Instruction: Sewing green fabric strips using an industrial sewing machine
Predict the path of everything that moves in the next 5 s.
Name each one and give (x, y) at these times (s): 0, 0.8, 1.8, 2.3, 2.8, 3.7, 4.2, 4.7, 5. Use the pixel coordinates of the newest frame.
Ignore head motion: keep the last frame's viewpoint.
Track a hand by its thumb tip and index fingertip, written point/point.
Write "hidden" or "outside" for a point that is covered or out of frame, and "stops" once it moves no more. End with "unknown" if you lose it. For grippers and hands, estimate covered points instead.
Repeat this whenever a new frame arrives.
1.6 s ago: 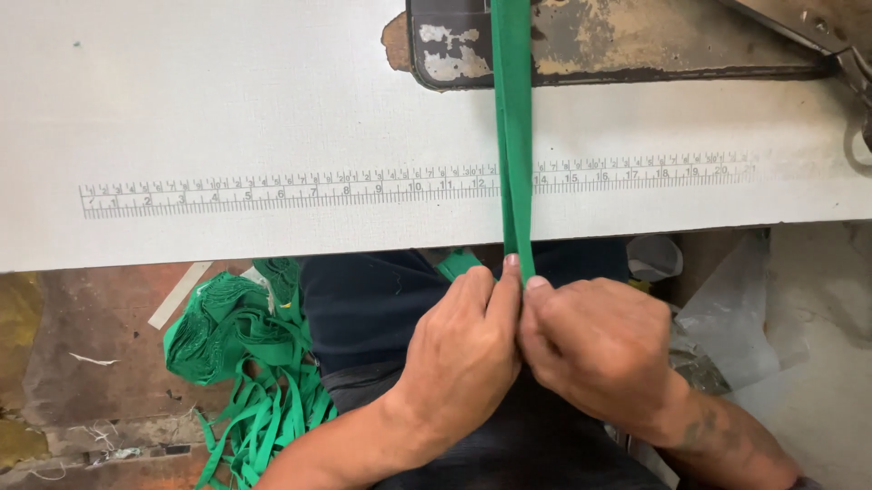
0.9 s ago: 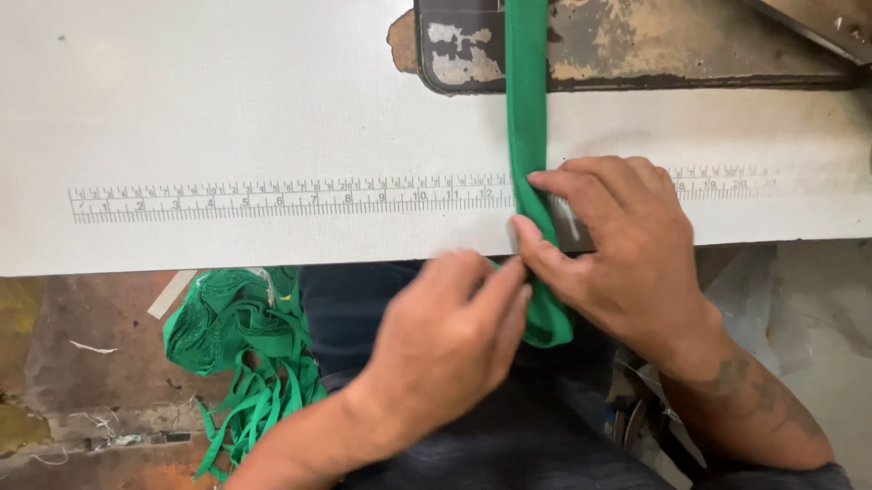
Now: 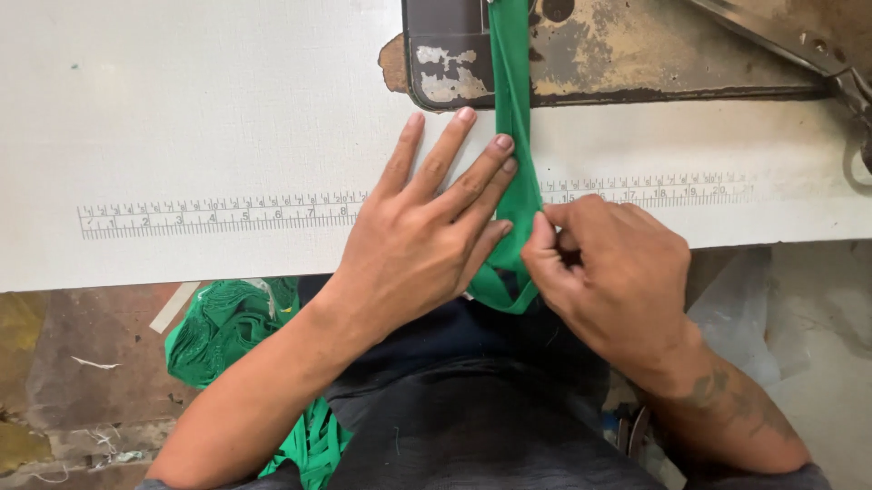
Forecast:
green fabric strip: (514, 163) (513, 164) (513, 187) (513, 140) (511, 108) (515, 222) (515, 194) stops
left hand: (515, 222)/(515, 165) (514, 242)/(491, 191) (486, 274)/(502, 205) (478, 237)/(498, 166) (487, 190)/(496, 103) (507, 303)/(490, 274) (493, 308)/(500, 274) (493, 294)/(499, 280) (495, 293)/(501, 281)
right hand: (546, 215)/(555, 229) (532, 226)/(552, 229) (496, 243)/(499, 140) (495, 200)/(495, 100) (503, 140)/(495, 39) (554, 307)/(573, 307) (523, 322)/(536, 321) (502, 242)/(506, 155) (501, 251)/(507, 157)

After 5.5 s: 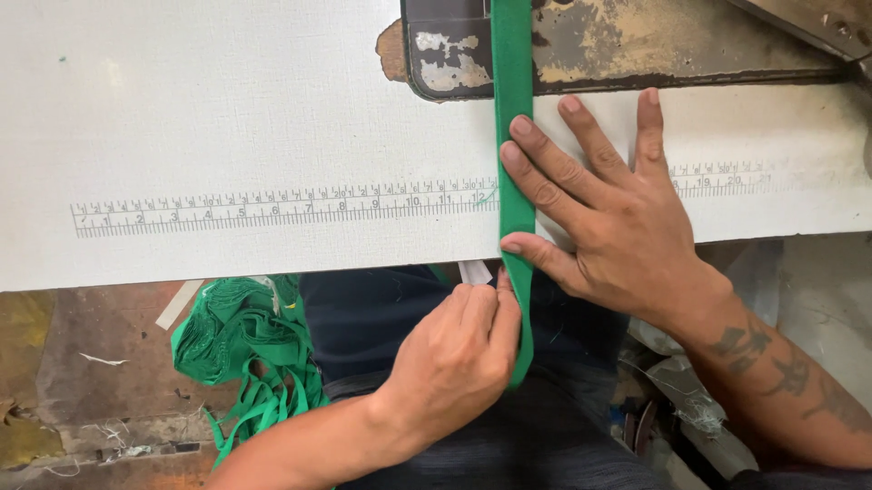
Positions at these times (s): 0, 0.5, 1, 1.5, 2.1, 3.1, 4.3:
green fabric strip: (516, 197) (519, 186) (521, 194) (517, 160) (513, 143) (520, 206) (521, 184)
left hand: (498, 295)/(504, 285) (493, 241)/(504, 193) (495, 268)/(506, 215) (483, 247)/(502, 183) (480, 149)/(493, 85) (507, 311)/(491, 266) (503, 304)/(509, 282)
right hand: (497, 246)/(500, 150) (507, 252)/(522, 132) (505, 250)/(507, 162) (496, 223)/(503, 129) (505, 130)/(501, 33) (558, 299)/(579, 296) (502, 246)/(506, 144)

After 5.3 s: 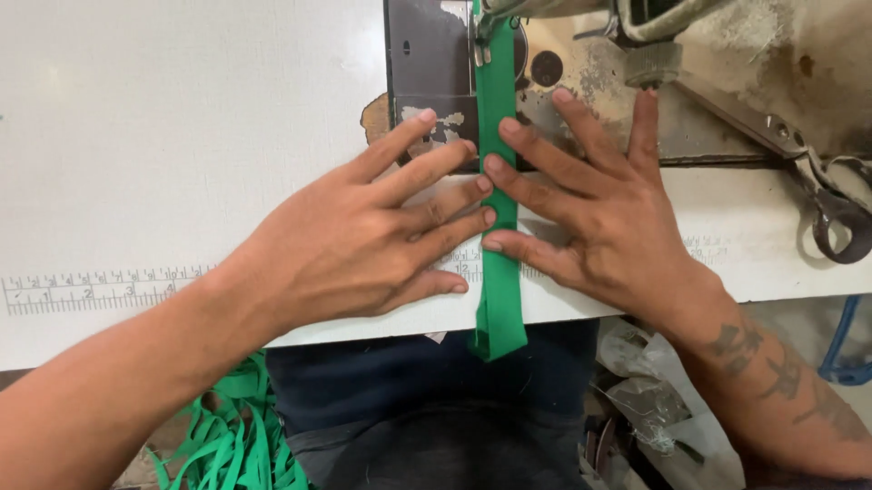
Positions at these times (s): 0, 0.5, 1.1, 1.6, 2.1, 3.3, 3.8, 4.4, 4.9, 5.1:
green fabric strip: (500, 197) (497, 242) (497, 292) (502, 319) (502, 300) (501, 291) (502, 238) (500, 226) (490, 236) (497, 247)
left hand: (468, 293)/(490, 209) (477, 242)/(490, 149) outside (484, 397)/(479, 367) (488, 396)/(494, 369) (471, 387)/(482, 370) (482, 361)/(501, 292) (473, 254)/(493, 184) (449, 330)/(428, 289) (454, 363)/(448, 357)
right hand: (485, 239)/(487, 161) (494, 173)/(483, 105) (491, 408)/(547, 355) (526, 402)/(549, 381) (517, 405)/(520, 380) (489, 304)/(487, 231) (490, 306)/(486, 240) (496, 206)/(483, 130) (472, 358)/(552, 285) (497, 328)/(534, 339)

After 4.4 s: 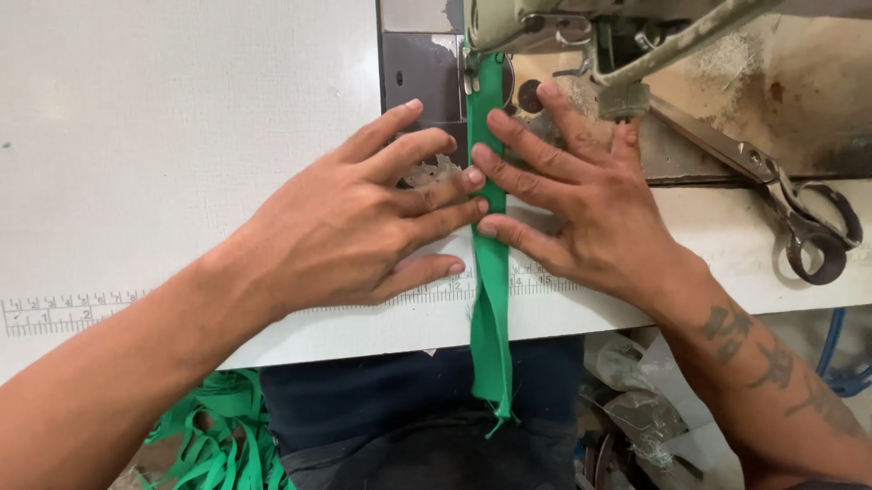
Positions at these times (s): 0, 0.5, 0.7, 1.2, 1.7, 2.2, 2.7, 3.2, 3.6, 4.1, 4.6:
green fabric strip: (490, 245) (480, 255) (487, 265) (493, 282) (497, 268) (500, 270) (500, 268) (499, 261) (497, 252) stops
left hand: (465, 272)/(483, 204) (442, 347)/(421, 307) (447, 379)/(441, 373) (477, 367)/(465, 354) (481, 387)/(480, 343) (483, 412)/(494, 349) (483, 423)/(486, 347) (492, 374)/(505, 305) (477, 354)/(495, 286) (482, 363)/(487, 305) (482, 387)/(492, 319)
right hand: (487, 225)/(474, 153) (465, 374)/(542, 302) (489, 344)/(526, 355) (503, 344)/(535, 353) (504, 347)/(512, 365) (497, 364)/(509, 363) (494, 361)/(507, 355) (488, 376)/(496, 361) (487, 329)/(503, 233) (493, 311)/(504, 231) (492, 322)/(487, 258)

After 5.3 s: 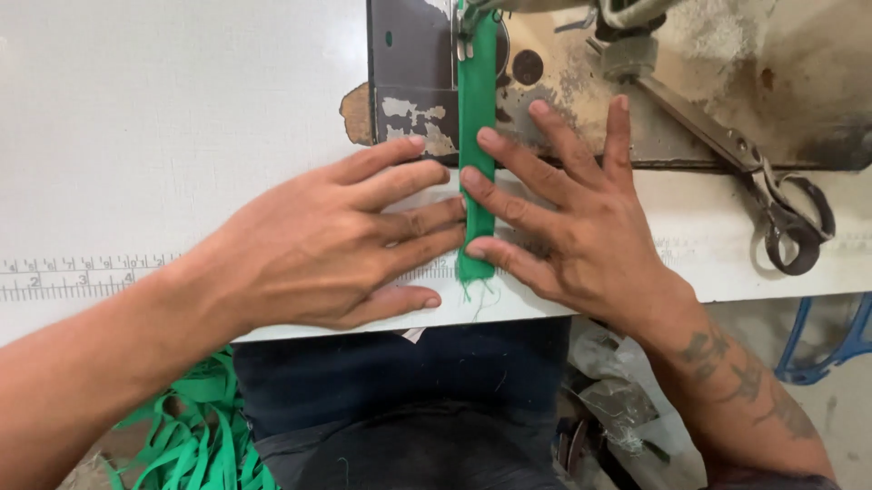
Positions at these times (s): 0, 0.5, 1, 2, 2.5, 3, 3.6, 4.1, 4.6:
green fabric strip: (477, 143) (476, 126) (478, 134) (481, 140) (483, 114) (488, 58) (493, 22) (488, 24) (464, 66)
left hand: (439, 314)/(465, 231) (442, 249)/(462, 187) (448, 289)/(472, 216) (441, 335)/(489, 281) unknown
right hand: (467, 248)/(462, 176) (478, 198)/(476, 133) (474, 219)/(486, 214) (476, 229)/(475, 216) (475, 257)/(469, 204) (479, 161)/(468, 106) (463, 154)/(477, 52) (580, 42)/(589, 26) (513, 114)/(487, 79)

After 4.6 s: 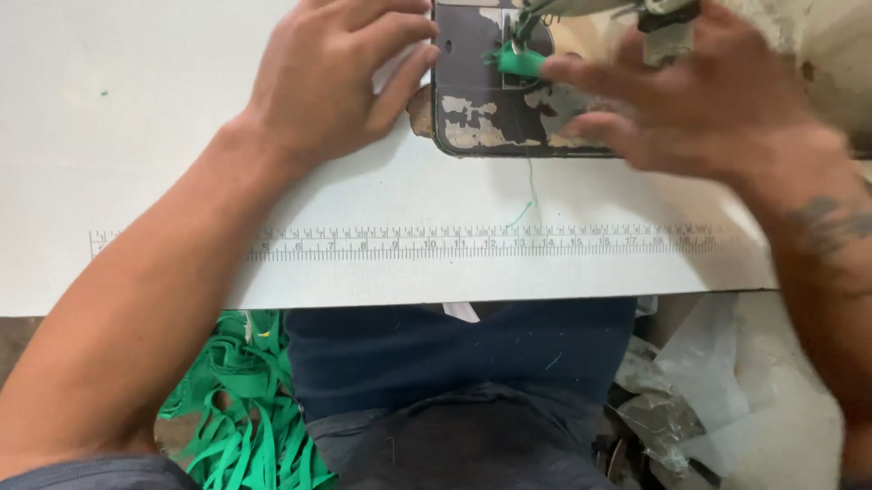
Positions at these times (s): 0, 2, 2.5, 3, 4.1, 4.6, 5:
green fabric strip: (520, 63) outside (529, 25) (531, 19) (490, 334) (449, 244) (477, 277)
large metal scissors: (792, 131) (792, 131) (792, 131) hidden (805, 146) stops
left hand: (435, 45)/(434, 34) (601, 36)/outside outside outside unknown

